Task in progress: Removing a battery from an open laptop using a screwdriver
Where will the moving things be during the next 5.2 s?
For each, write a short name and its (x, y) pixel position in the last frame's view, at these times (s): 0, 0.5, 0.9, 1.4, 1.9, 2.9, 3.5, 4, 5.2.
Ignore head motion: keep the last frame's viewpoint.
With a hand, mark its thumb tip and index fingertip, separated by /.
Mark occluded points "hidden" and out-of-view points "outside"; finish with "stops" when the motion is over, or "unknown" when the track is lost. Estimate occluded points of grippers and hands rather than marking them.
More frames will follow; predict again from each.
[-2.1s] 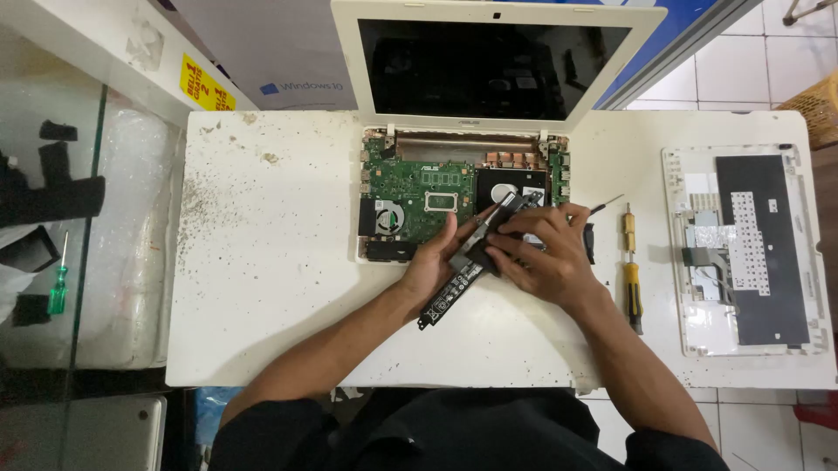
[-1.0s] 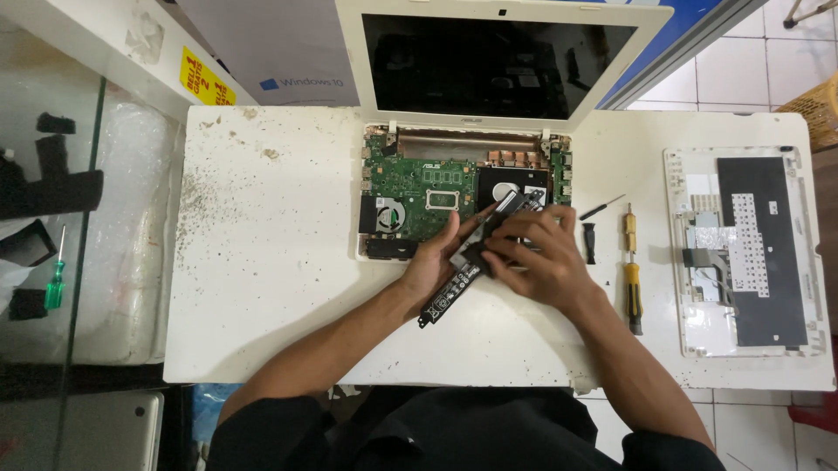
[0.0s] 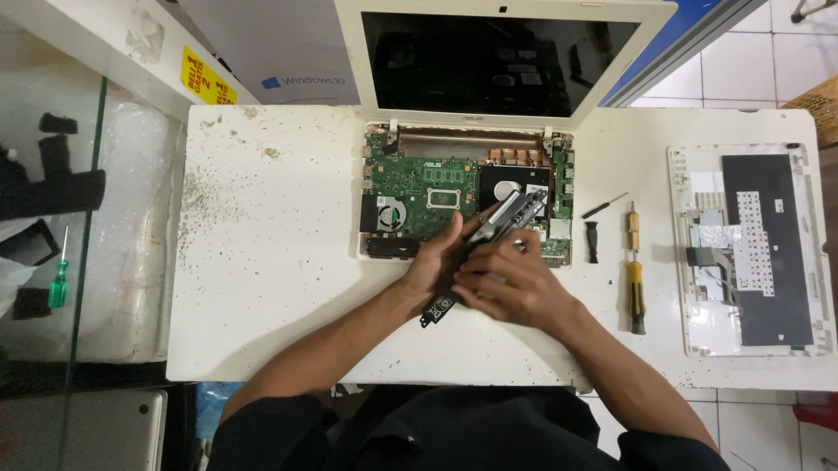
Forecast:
small black foam pad: (458, 281) (457, 281) (501, 233) (473, 255) (453, 283) (468, 263) (454, 285) (490, 241) (484, 247)
left hand: (456, 214)/(500, 207) (456, 213)/(500, 208) (454, 210)/(503, 204) (458, 213)/(498, 206) (466, 221)/(502, 213) (465, 224)/(497, 210) (471, 228)/(502, 216) (465, 223)/(500, 209) (463, 222)/(497, 209)
right hand: (456, 288)/(464, 290) (457, 290)/(461, 288) (510, 225)/(516, 228) (479, 260)/(488, 259) (454, 290)/(461, 290) (476, 269)/(485, 268) (458, 293)/(471, 295) (500, 245)/(506, 243) (495, 249)/(503, 249)

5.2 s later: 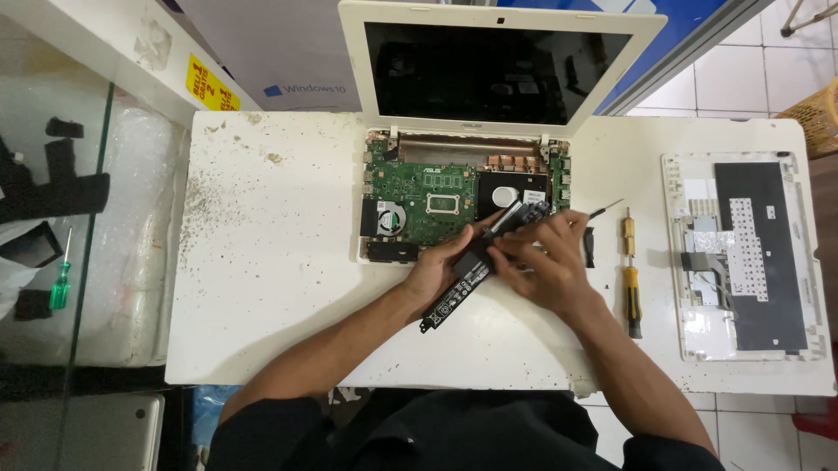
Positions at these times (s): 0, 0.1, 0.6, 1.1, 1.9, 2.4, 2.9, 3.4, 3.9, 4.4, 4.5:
small black foam pad: (484, 249) (460, 275) (473, 260) (477, 256) (465, 267) (473, 261) (468, 264) (455, 282) (447, 292) (450, 286) (453, 284)
right hand: (496, 251)/(503, 251) (470, 280)/(475, 280) (484, 264)/(492, 266) (488, 261)/(494, 259) (474, 269)/(479, 268) (481, 262)/(488, 262) (476, 266)/(483, 266) (462, 287)/(468, 284) (453, 299)/(464, 302) (457, 296)/(468, 300) (431, 332)/(436, 330)

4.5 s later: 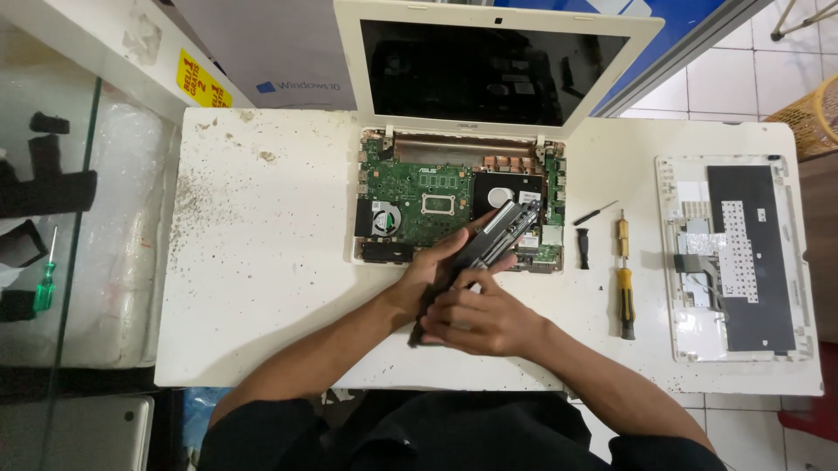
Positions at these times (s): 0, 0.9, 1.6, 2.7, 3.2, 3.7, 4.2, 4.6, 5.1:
small black foam pad: (448, 287) (470, 264) (423, 321) (463, 271) (459, 276) (451, 282) (456, 288) (459, 278) (465, 272)
left hand: (468, 231)/(498, 214) (470, 236)/(495, 208) (474, 247)/(504, 217) (463, 230)/(480, 238) (464, 228)/(487, 243) (463, 222)/(495, 248) (471, 205)/(505, 237) (462, 224)/(491, 242) (468, 225)/(499, 237)
right hand: (426, 336)/(431, 334) (480, 271)/(475, 267) (434, 326)/(420, 327) (469, 275)/(471, 266) (467, 278)/(471, 274) (449, 292)/(454, 285) (454, 284)/(459, 285) (452, 289)/(462, 273) (455, 284)/(471, 269)

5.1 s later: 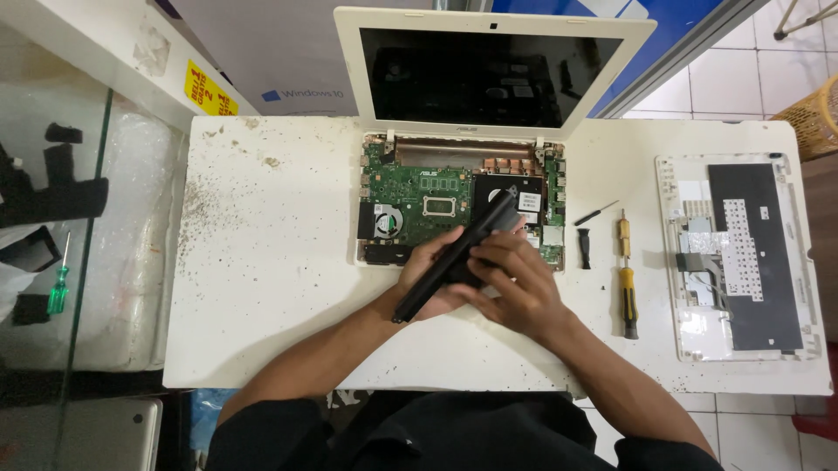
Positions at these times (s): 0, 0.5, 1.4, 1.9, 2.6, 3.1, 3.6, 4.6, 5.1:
long black laptop battery: (458, 255) (457, 252) (457, 252) (462, 260) (464, 273) (468, 275) (469, 271) stops
small black foam pad: (465, 271) (450, 279) (463, 268) (460, 273) (491, 246) (525, 245) (537, 241) (533, 240) (540, 241)
left hand: (467, 224)/(497, 236) (471, 219)/(502, 232) (463, 226)/(485, 234) (463, 235)/(477, 237) (472, 247)/(508, 226) (472, 254)/(518, 232) (469, 247)/(520, 239) (468, 246)/(518, 236) (461, 246)/(518, 241)
right hand: (454, 282)/(470, 267) (442, 288)/(451, 290) (472, 261)/(475, 258) (461, 275)/(461, 267) (492, 252)/(490, 247) (515, 254)/(519, 230) (542, 247)/(536, 224) (547, 235)/(540, 222) (549, 232)/(542, 225)

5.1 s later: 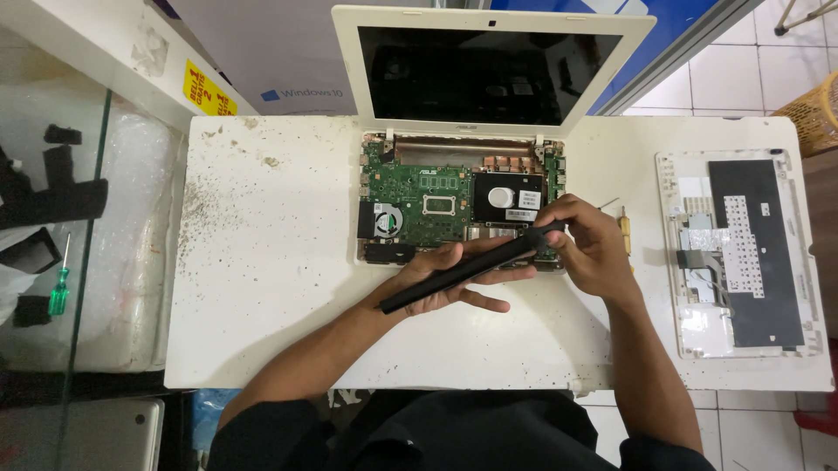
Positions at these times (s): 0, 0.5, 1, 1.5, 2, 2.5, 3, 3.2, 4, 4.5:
long black laptop battery: (469, 267) (469, 262) (465, 266) (465, 270) (461, 280) (468, 280) (454, 255) (457, 254) (464, 261) (463, 259)
small black foam pad: (538, 238) (547, 244) (545, 253) (557, 275) (557, 288) (563, 285) (515, 231) (484, 242) stops
left hand: (459, 244)/(516, 239) (426, 207)/(500, 210) (443, 239)/(514, 221) (436, 250)/(482, 236) (435, 267)/(511, 235) (435, 272)/(498, 249) (418, 255)/(480, 205) (420, 257)/(480, 201) (441, 263)/(499, 204) (451, 261)/(497, 204)
right hand: (547, 230)/(539, 223) (558, 237)/(550, 234) (553, 255)/(546, 240) (561, 295)/(564, 276) (561, 310)/(561, 286) (573, 305)/(566, 283) (516, 246)/(525, 232) (488, 250)/(495, 239) (492, 252)/(496, 248) (497, 248)/(499, 247)

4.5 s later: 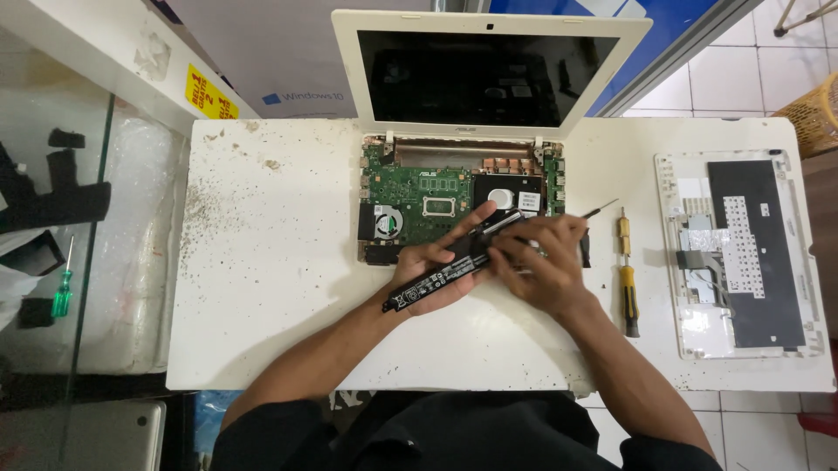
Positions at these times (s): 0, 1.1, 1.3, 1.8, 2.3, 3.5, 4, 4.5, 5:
left hand: (450, 262)/(496, 205) (445, 267)/(494, 210) (446, 268)/(495, 213) (446, 262)/(490, 209) (446, 263)/(493, 214) (464, 248)/(496, 194) (456, 227)/(490, 189) (462, 225)/(487, 191) (466, 234)/(501, 207)
right hand: (496, 249)/(497, 248) (483, 261)/(484, 260) (481, 259)/(488, 258) (484, 250)/(490, 254) (481, 253)/(484, 254) (485, 251)/(479, 254) (497, 248)/(493, 255) (483, 269)/(484, 271) (501, 245)/(491, 239)

